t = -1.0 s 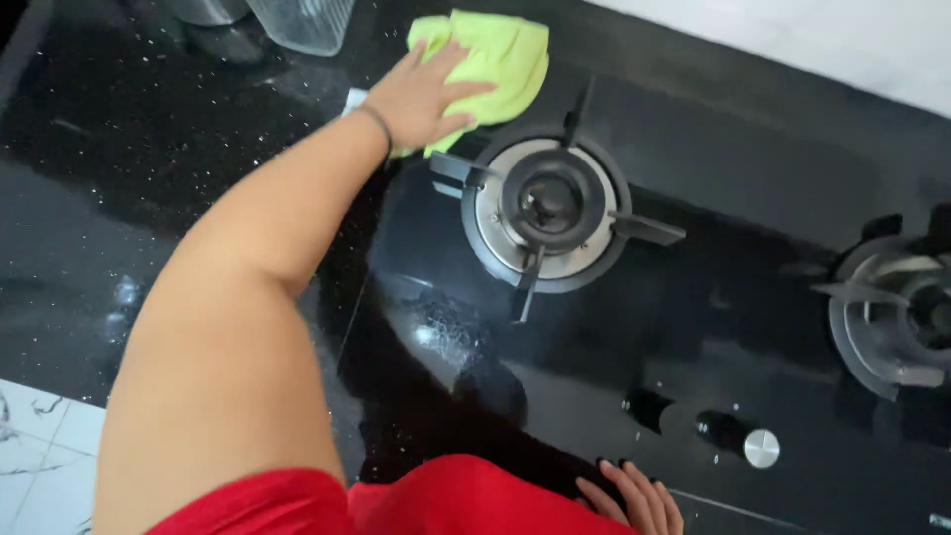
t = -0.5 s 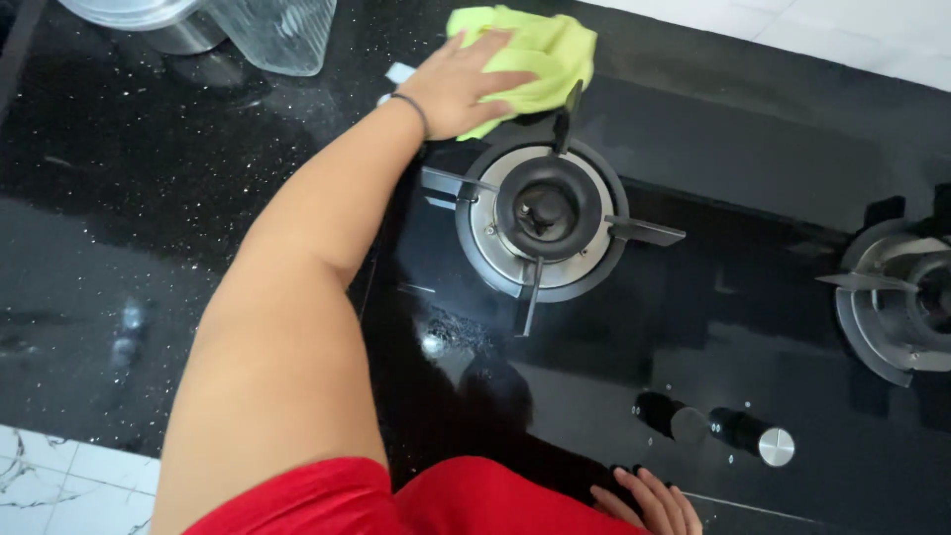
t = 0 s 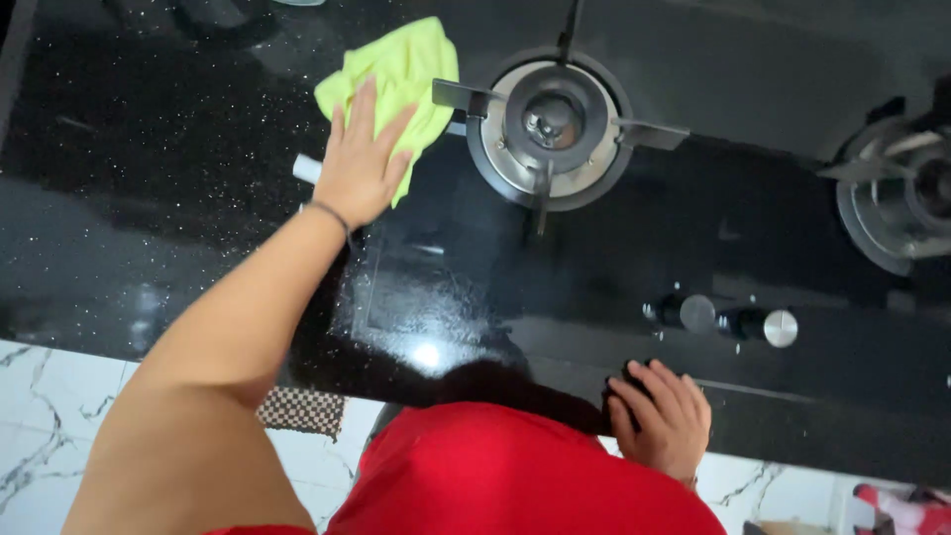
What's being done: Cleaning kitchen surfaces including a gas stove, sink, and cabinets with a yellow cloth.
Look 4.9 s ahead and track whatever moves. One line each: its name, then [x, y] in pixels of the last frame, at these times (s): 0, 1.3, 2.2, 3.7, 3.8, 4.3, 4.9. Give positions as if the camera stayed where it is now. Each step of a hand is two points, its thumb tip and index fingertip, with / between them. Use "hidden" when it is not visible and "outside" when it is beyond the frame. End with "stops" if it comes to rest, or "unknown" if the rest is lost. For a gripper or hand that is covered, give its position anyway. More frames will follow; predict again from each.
yellow cleaning cloth: [392, 89] [634, 249] [693, 151] [875, 290] [882, 291] [803, 300] [763, 283]
left hand: [411, 156]/[416, 107] [450, 336]/[433, 277] [448, 314]/[412, 273] [322, 303]/[310, 284] [328, 297]/[313, 278] [420, 300]/[380, 258] [467, 303]/[436, 245]
right hand: [615, 395]/[618, 379] [640, 254]/[647, 235] [680, 166]/[679, 135] [849, 273]/[869, 267] [861, 276]/[881, 268] [753, 309]/[784, 294] [747, 282]/[766, 270]

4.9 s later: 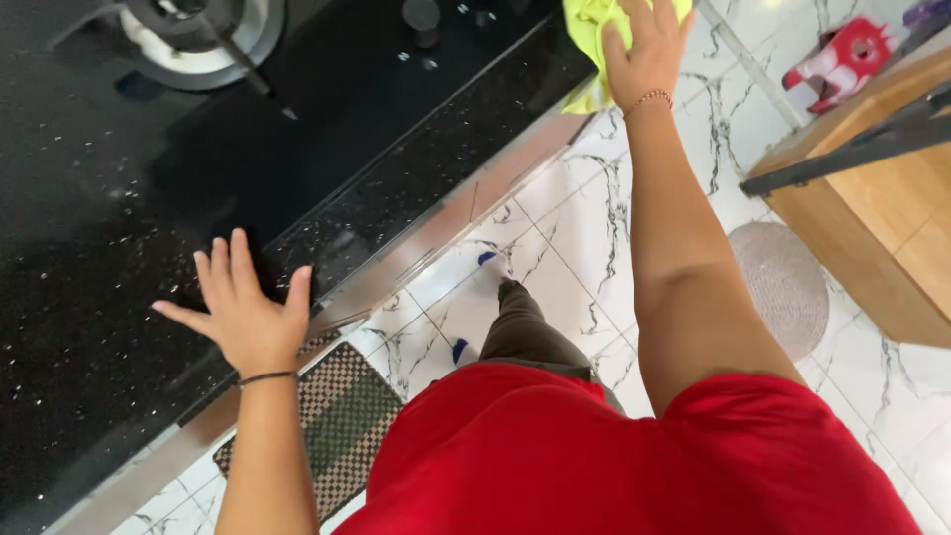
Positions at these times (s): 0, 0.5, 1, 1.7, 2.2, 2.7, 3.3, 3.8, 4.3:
yellow cleaning cloth: [612, 37] [373, 233] [545, 63] [737, 1] outside [525, 337] [66, 527] hidden hidden
left hand: [305, 268]/[235, 235] [313, 264]/[255, 229] [287, 246]/[216, 211] [303, 228]/[217, 188] [290, 324]/[199, 306] [455, 472]/[376, 423] [90, 490]/outside unknown
right hand: [595, 47]/[607, 20] [390, 282]/[378, 249] [508, 109]/[535, 63] [678, 11]/outside outside [567, 348]/[537, 314] [383, 401]/[341, 371] [468, 423]/[448, 386] [803, 443]/[796, 426]

